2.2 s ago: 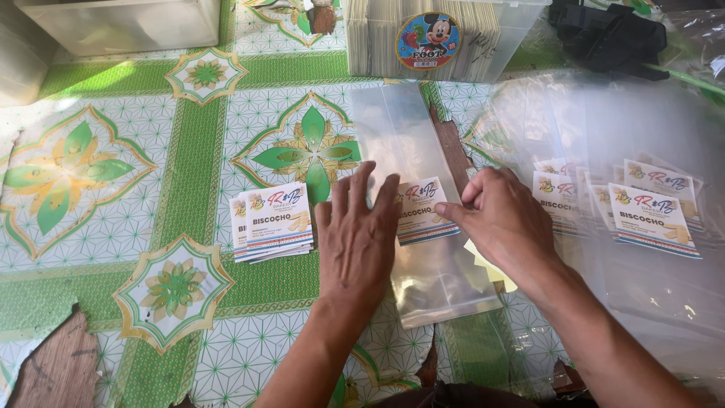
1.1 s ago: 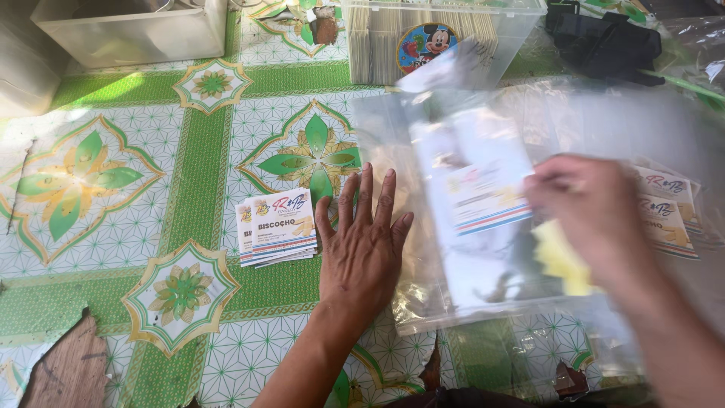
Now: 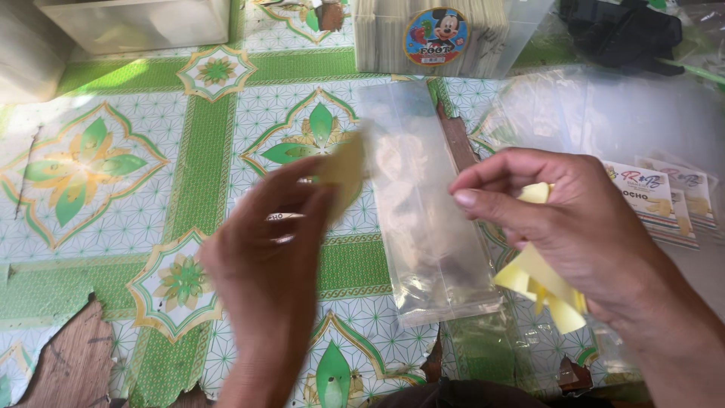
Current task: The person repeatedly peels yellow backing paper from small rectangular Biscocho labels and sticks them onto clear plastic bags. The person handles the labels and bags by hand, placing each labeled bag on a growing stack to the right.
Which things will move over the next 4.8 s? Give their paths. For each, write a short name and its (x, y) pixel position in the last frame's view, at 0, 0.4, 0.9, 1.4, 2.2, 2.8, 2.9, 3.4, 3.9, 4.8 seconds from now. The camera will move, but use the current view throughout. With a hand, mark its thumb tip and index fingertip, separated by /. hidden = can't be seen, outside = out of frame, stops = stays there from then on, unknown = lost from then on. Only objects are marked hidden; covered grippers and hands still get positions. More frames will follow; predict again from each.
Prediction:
bunch of yellow backing papers: (542, 278) (525, 277) (518, 274) (525, 273) (485, 258) (527, 257) (513, 263) (542, 248) (510, 256) (493, 264)
Biscocho label: (343, 172) (455, 192) (450, 198) (452, 226) (417, 193) (395, 170) (419, 174) (444, 183) (426, 206) (415, 197)
left hand: (329, 195)/(322, 175) (409, 178)/(437, 198) (418, 183)/(437, 208) (434, 188)/(435, 206) (385, 180)/(402, 197) (392, 176)/(392, 191) (424, 180)/(409, 192) (401, 188)/(387, 194) (398, 213)/(387, 216) (391, 204)/(381, 173)
right hand: (463, 199)/(459, 198) (450, 196)/(440, 196) (448, 196)/(435, 193) (446, 205)/(447, 200) (448, 182)/(458, 182) (500, 145)/(498, 173) (472, 160)/(469, 192) (489, 179)/(484, 193) (458, 202)/(463, 215) (441, 203)/(473, 204)

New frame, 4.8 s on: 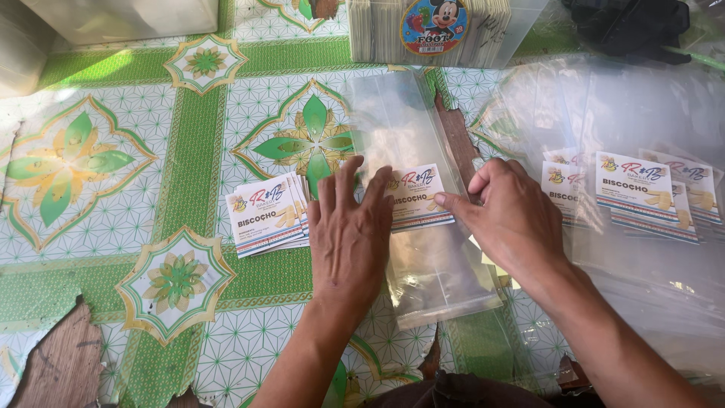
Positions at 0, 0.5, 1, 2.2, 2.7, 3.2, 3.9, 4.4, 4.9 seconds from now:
bunch of yellow backing papers: (494, 264) (498, 258) hidden (539, 290) (497, 287) (492, 291) (490, 280) (470, 256) (513, 257)
Biscocho label: (417, 198) (429, 195) (674, 196) stops
clear plastic bag: (421, 198) (429, 199) (670, 201) stops
Biscocho label: (264, 211) (264, 211) (275, 206) (264, 193) (425, 208) (422, 209) (429, 212) (427, 190) (392, 172)
left hand: (392, 203)/(381, 171) (398, 205)/(379, 159) (320, 246)/(299, 200) (266, 210)/(261, 199) (381, 185)/(406, 208) (405, 196)/(406, 196) (421, 201)/(420, 200) (386, 175)/(402, 189) (406, 186)/(396, 189)
right hand: (442, 201)/(475, 203) (461, 196)/(469, 198) (667, 183)/(675, 178) (462, 223)/(466, 227) (426, 205)/(418, 202) (419, 209)/(417, 206) (430, 204)/(425, 213) (432, 184)/(445, 186) (475, 150)/(474, 181)

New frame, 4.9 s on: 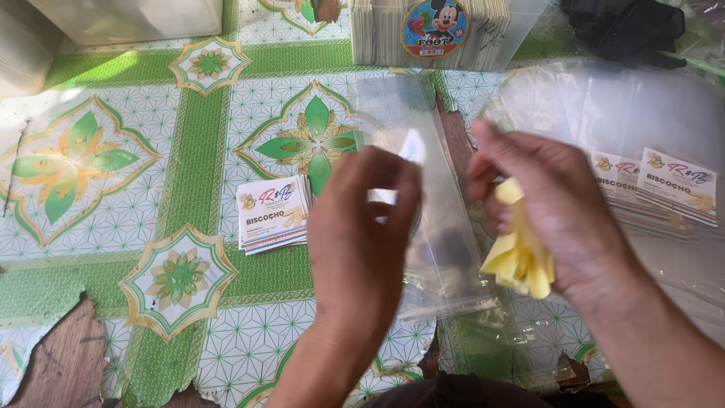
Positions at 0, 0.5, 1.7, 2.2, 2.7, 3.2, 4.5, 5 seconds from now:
bunch of yellow backing papers: (519, 252) (522, 237) (494, 260) (479, 272) (505, 260) hidden (503, 259) (494, 258)
Biscocho label: (406, 161) (427, 178) (422, 201) (418, 203) (434, 202) (654, 192) stops
clear plastic bag: (428, 198) (428, 198) (428, 198) (428, 198) (434, 202) (654, 198) stops
Biscocho label: (272, 209) (272, 209) (272, 209) (272, 209) (272, 209) (280, 199) (430, 218) (402, 174)
left hand: (417, 178)/(406, 180) (404, 175)/(385, 184) (412, 224)/(385, 174) (409, 226)/(381, 174) (407, 224)/(381, 172) (316, 228)/(297, 197) (408, 174)/(412, 184) (373, 165)/(390, 178)
right hand: (484, 145)/(481, 176) (462, 177)/(461, 186) (446, 208)/(470, 202) (435, 214)/(466, 190) (470, 193)/(474, 199) (669, 177)/(665, 176) (424, 189)/(421, 183) (444, 176)/(441, 180)

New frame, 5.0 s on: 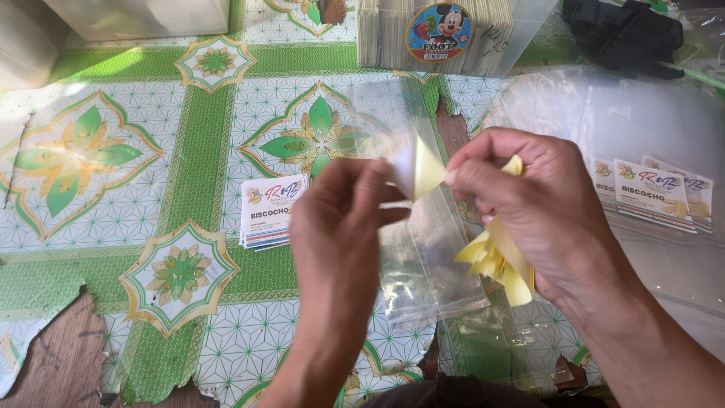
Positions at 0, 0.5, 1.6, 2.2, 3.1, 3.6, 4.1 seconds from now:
bunch of yellow backing papers: (498, 255) (535, 180) (493, 264) (493, 264) (493, 290) (559, 272) (717, 266)
Biscocho label: (410, 170) (407, 153) (413, 213) (410, 211) (414, 215) (466, 188) (655, 184)
clear plastic bag: (419, 206) (419, 206) (419, 206) (419, 206) (419, 204) (469, 191) (653, 193)
left hand: (379, 162)/(396, 175) (337, 156)/(358, 171) (385, 213)/(374, 219) (387, 212)/(366, 202) (417, 239)/(377, 185) (389, 230)/(358, 180) (290, 213)/(285, 211)
right hand: (450, 174)/(447, 178) (551, 124)/(571, 116) (436, 215)/(444, 225) (430, 220)/(469, 225) (439, 235)/(468, 222) (514, 210)/(517, 190) (663, 200)/(671, 195)

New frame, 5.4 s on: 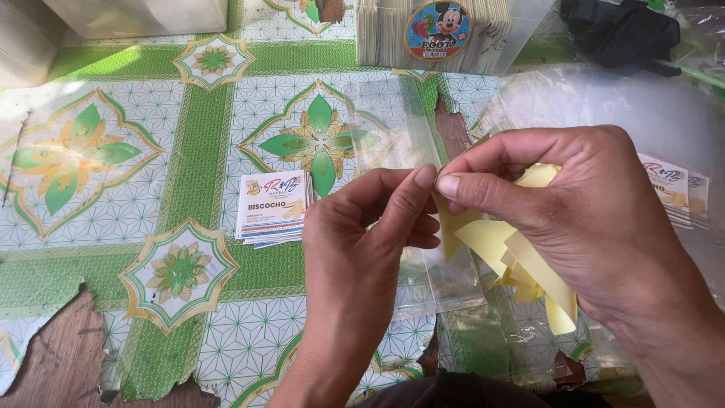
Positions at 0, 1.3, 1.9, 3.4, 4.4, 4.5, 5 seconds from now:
bunch of yellow backing papers: (527, 263) (520, 261) (524, 202) (486, 272) (492, 275) (491, 274) (509, 265)
Biscocho label: (451, 218) (452, 227) (416, 172) (414, 216) (417, 215) (417, 215) (425, 211)
clear plastic bag: (410, 170) (410, 170) (410, 170) (410, 170) (410, 170) (410, 170) (426, 202)
left hand: (428, 172)/(441, 182) (440, 186)/(445, 196) (350, 174)/(370, 189) (396, 214)/(372, 205) (406, 239)/(373, 187) (406, 239)/(373, 187) (409, 240)/(380, 184)
right hand: (452, 184)/(452, 181) (460, 193)/(458, 188) (546, 149)/(561, 153) (438, 223)/(458, 232) (442, 216)/(459, 196) (440, 218)/(451, 199) (460, 206)/(460, 208)

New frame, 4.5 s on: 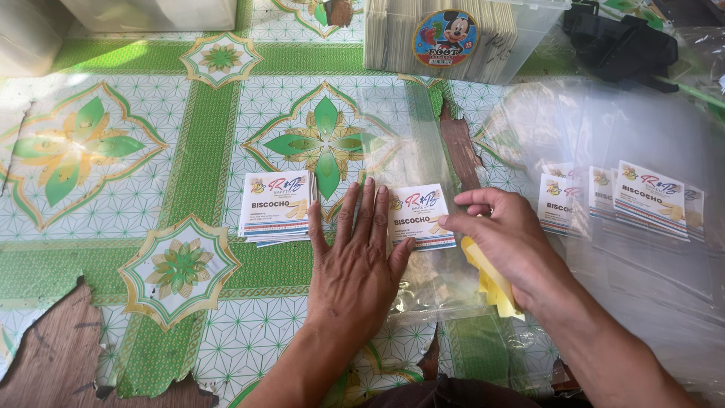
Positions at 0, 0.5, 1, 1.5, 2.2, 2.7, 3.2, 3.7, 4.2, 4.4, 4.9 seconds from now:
bunch of yellow backing papers: (493, 279) (511, 270) (503, 272) (491, 274) (502, 272) (509, 270) (497, 256) (564, 219) (529, 266) (515, 268) (491, 280)
Biscocho label: (420, 218) (430, 215) (654, 231) stops
clear plastic bag: (423, 206) (432, 206) (653, 226) stops
Biscocho label: (276, 203) (276, 203) (279, 196) (318, 171) (423, 210) (432, 230) (410, 176) (382, 175) (437, 191) (425, 209) (419, 220)
left hand: (409, 242)/(377, 189) (412, 243)/(384, 187) (297, 220)/(297, 212) (284, 165)/(285, 168) (394, 175)/(409, 178) (413, 189)/(420, 199) (380, 162)/(397, 178) (355, 156)/(368, 172) (401, 182)/(377, 184) (391, 205)/(377, 211) (395, 213)/(378, 217)
right hand: (442, 222)/(454, 204) (463, 210)/(463, 212) (664, 200)/(666, 196) (415, 210)/(409, 204) (425, 186)/(416, 188) (426, 198)/(422, 205) (455, 160)/(463, 164) (565, 135)/(584, 126) (467, 201)/(469, 214) (453, 214)/(455, 227) (441, 227)/(460, 236)

